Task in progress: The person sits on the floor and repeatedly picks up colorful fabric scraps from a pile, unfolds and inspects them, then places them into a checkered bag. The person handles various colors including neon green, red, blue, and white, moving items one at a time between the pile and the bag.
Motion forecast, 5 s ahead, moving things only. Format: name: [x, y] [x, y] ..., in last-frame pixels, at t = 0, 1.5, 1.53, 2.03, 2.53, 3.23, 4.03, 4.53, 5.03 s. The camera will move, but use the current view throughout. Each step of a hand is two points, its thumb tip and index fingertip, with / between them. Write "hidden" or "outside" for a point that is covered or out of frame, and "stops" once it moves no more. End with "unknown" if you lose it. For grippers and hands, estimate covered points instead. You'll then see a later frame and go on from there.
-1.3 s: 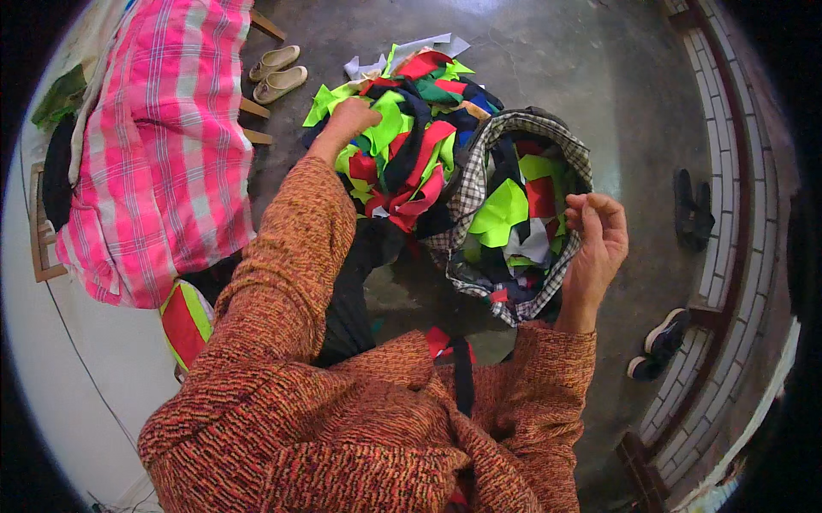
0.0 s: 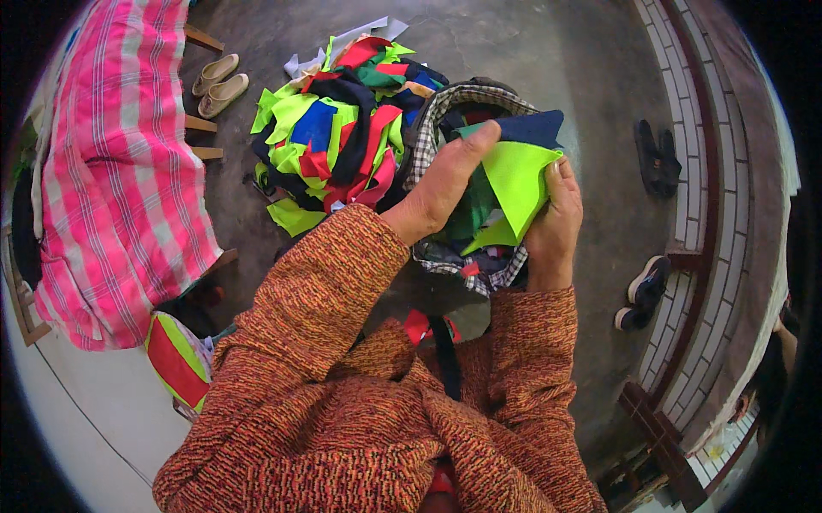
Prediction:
neon green triangular scrap: [518, 180] [493, 216] [493, 216] [493, 216] [493, 216] [493, 216] hidden hidden hidden
dark green and navy scraps: [514, 132] [534, 147] [533, 149] [496, 147] [475, 141] [475, 141] hidden hidden hidden
bunch of neon green and blue scraps: [312, 132] [312, 132] [312, 132] [312, 132] [312, 132] [314, 125] [487, 140] [495, 124] [516, 134]
small red scrap: [315, 163] [315, 163] [315, 163] [315, 163] [315, 163] [299, 169] [439, 209] [431, 181] [438, 178]
left hand: [493, 129]/[518, 149] [520, 176]/[521, 156] [519, 175]/[520, 156] [508, 152]/[512, 148] [314, 97]/[305, 92] [293, 137]/[280, 135] [423, 93]/[453, 91] [420, 76]/[444, 71] [438, 87]/[459, 79]
right hand: [551, 160]/[540, 146] [570, 161]/[564, 160] [574, 161]/[565, 160] [519, 162]/[530, 146] [516, 169]/[530, 149] [537, 169]/[543, 157] [533, 166]/[523, 145] [597, 173]/[584, 155] [614, 182]/[614, 169]

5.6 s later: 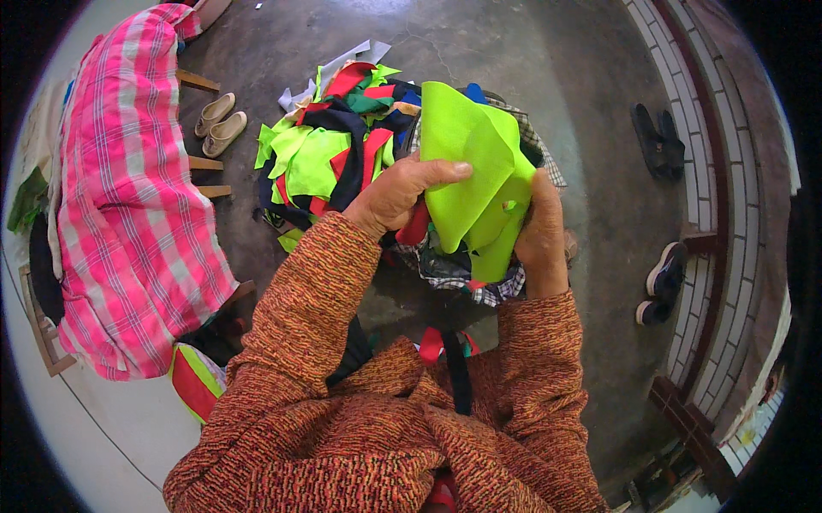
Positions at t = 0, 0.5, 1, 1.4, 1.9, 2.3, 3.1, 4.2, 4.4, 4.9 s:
bunch of neon green and blue scraps: [478, 173] [516, 172] [526, 161] [526, 180] [489, 175] [510, 199] [481, 198] stops
small red scrap: [414, 224] [425, 199] [431, 174] [439, 174] [446, 195] [486, 185] hidden hidden hidden hidden
folded neon green scraps: [312, 160] [312, 160] [312, 160] [312, 160] [312, 160] [312, 160] [312, 160] [279, 125] [253, 128] [296, 112]
wide red fabric strip: hidden hidden hidden hidden hidden hidden hidden hidden [186, 172] [213, 133]
left hand: [464, 163]/[479, 151] [451, 151]/[454, 137] [442, 139]/[442, 116] [445, 139]/[444, 117] [469, 162]/[468, 138] [323, 94]/[320, 86] [380, 157]/[356, 149] [245, 126]/[226, 122] [241, 162]/[223, 133] [279, 126]/[271, 111]
right hand: [525, 169]/[504, 160] [559, 161]/[558, 152] [543, 164]/[552, 155] [542, 168]/[540, 160] [462, 189]/[475, 167] [500, 180]/[515, 163] [481, 204]/[494, 182] [426, 212]/[431, 196] [431, 209]/[436, 192] [420, 211]/[424, 191]

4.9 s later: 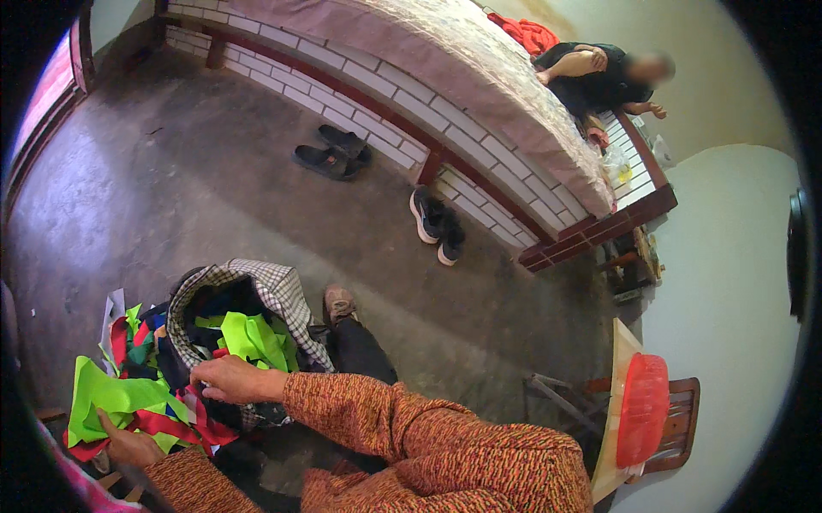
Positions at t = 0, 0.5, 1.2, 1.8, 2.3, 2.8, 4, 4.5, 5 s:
folded neon green scraps: [109, 398] [130, 364] [182, 346] [195, 334] [231, 296] [241, 321] [278, 329] [239, 380] [239, 380]
wide red fabric strip: [87, 449] [87, 391] [140, 343] [157, 343] [181, 352] [183, 351] [162, 359] [206, 353] [211, 325]
left hand: [110, 415]/[99, 408] [129, 378]/[118, 361] [178, 366]/[170, 337] [169, 347]/[168, 330] [147, 349]/[163, 336] [149, 348]/[169, 336] [123, 361]/[140, 342] [166, 343]/[183, 330] [209, 348]/[188, 348]
right hand: [209, 396]/[199, 383] [197, 383]/[180, 342] [201, 353]/[194, 334] [215, 301]/[207, 308] [249, 265]/[235, 262] [228, 277]/[220, 290] [227, 301]/[222, 289] [203, 344]/[201, 340] [205, 334]/[199, 317]

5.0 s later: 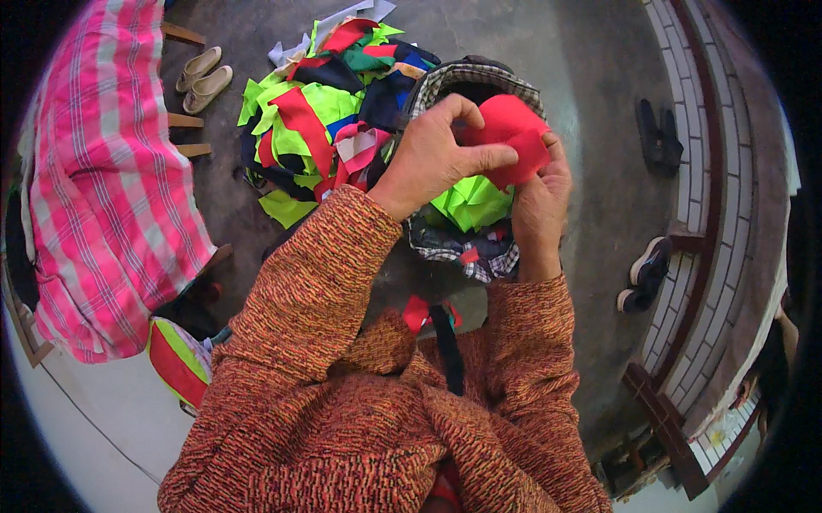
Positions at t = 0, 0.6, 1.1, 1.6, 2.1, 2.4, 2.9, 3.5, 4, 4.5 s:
wide red fabric strip: [510, 137] [519, 165] [503, 166] [471, 151] [471, 151] [471, 151] [471, 151] [471, 151] hidden hidden
large neon green scraps: [330, 106] [330, 106] [330, 106] [330, 106] [330, 106] [323, 99] [304, 97] [260, 57] [568, 110] [471, 183]
long red fabric strip: [304, 124] [304, 124] [304, 124] [304, 124] [304, 124] [302, 120] [272, 112] [172, 238] [499, 131] hidden
left hand: [505, 159]/[477, 129] [498, 143]/[487, 132] [484, 133]/[477, 139] [290, 64]/[292, 65] [304, 129]/[277, 129] [316, 130]/[283, 124] [272, 112]/[258, 111] [175, 90]/[183, 59] [471, 162]/[474, 80] [481, 171]/[485, 95]
right hand: [517, 146]/[524, 125] [538, 144]/[541, 141] [535, 145]/[545, 134] [518, 156]/[535, 131] [509, 170]/[522, 147] [504, 180]/[512, 158] [478, 184]/[487, 163] [477, 154]/[459, 116] [508, 162]/[519, 117] [462, 197]/[481, 162]

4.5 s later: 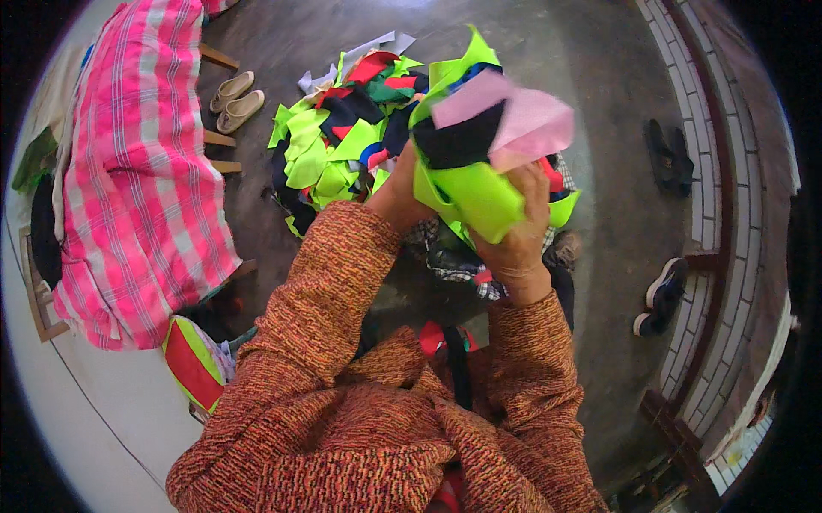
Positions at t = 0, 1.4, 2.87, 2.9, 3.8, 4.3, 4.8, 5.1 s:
large neon green scraps: [469, 190] [402, 116] [352, 108] [351, 109] [358, 110] [445, 126] [444, 117] [431, 114]
pale pink scrap: [516, 118] [591, 150] [588, 155] [585, 155] [536, 146] [526, 160] [515, 176] [515, 176]
blue and navy scraps: [459, 132] [464, 135] [404, 119] [403, 119] [416, 114] [486, 125] [565, 177] [553, 190]
left hand: [483, 185]/[484, 117] [388, 88]/[417, 81] [316, 70]/[340, 57] [316, 71]/[340, 57] [326, 72]/[351, 60] [414, 92]/[467, 97] [395, 83]/[437, 76] [373, 77]/[419, 63]
right hand: [468, 209]/[482, 175] [614, 189]/[597, 161] [630, 178]/[623, 172] [630, 178]/[622, 172] [571, 161]/[570, 149] [488, 179]/[504, 153] [603, 174]/[590, 164] [582, 171]/[591, 161]

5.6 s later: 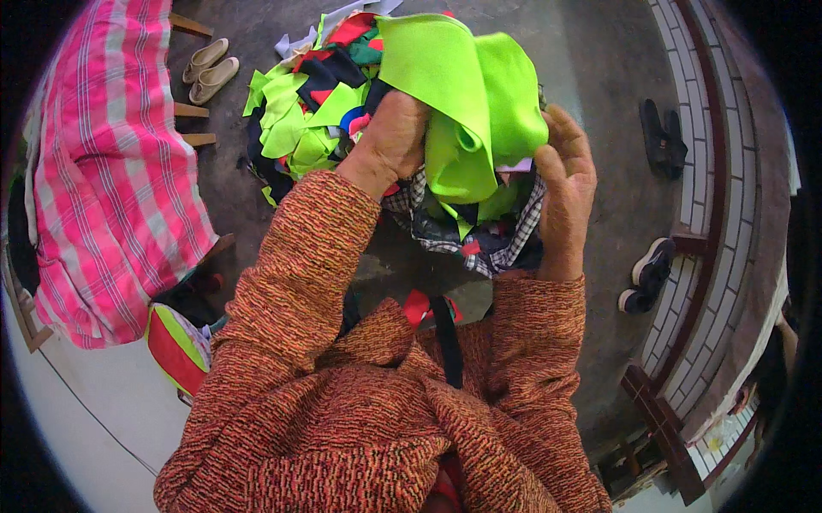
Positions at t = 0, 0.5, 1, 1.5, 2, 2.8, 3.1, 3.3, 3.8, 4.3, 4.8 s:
large neon green scraps: [462, 100] [470, 110] [541, 159] [555, 150] [604, 147] [472, 198] stops
long red fabric strip: hidden hidden [421, 55] [430, 74] [415, 63] [475, 96] [480, 129] [487, 129] [494, 146] stops
blue and navy scraps: [528, 169] [496, 169] [467, 170] [467, 170] [467, 170] hidden hidden hidden hidden hidden hidden
narrow neon green scrap: hidden hidden [418, 145] [420, 141] [435, 148] [495, 138] [466, 140] [450, 142] [417, 146] [436, 133] [469, 143]
left hand: [436, 59]/[463, 60] [448, 68]/[471, 69] [439, 60]/[455, 63] [444, 61]/[454, 69] [432, 54]/[447, 64] [495, 110]/[499, 105] [493, 102]/[509, 119] [486, 101]/[496, 115] [389, 159]/[385, 124] [419, 135]/[408, 138] [444, 122]/[444, 105]
right hand: [543, 145]/[556, 114] [550, 135]/[543, 116] [628, 156]/[607, 147] [626, 154]/[611, 143] [671, 194]/[659, 157] [486, 142]/[518, 103] [504, 137]/[504, 116] [510, 134]/[505, 130] [562, 138]/[568, 132] [614, 145]/[616, 133] [606, 144]/[602, 133]

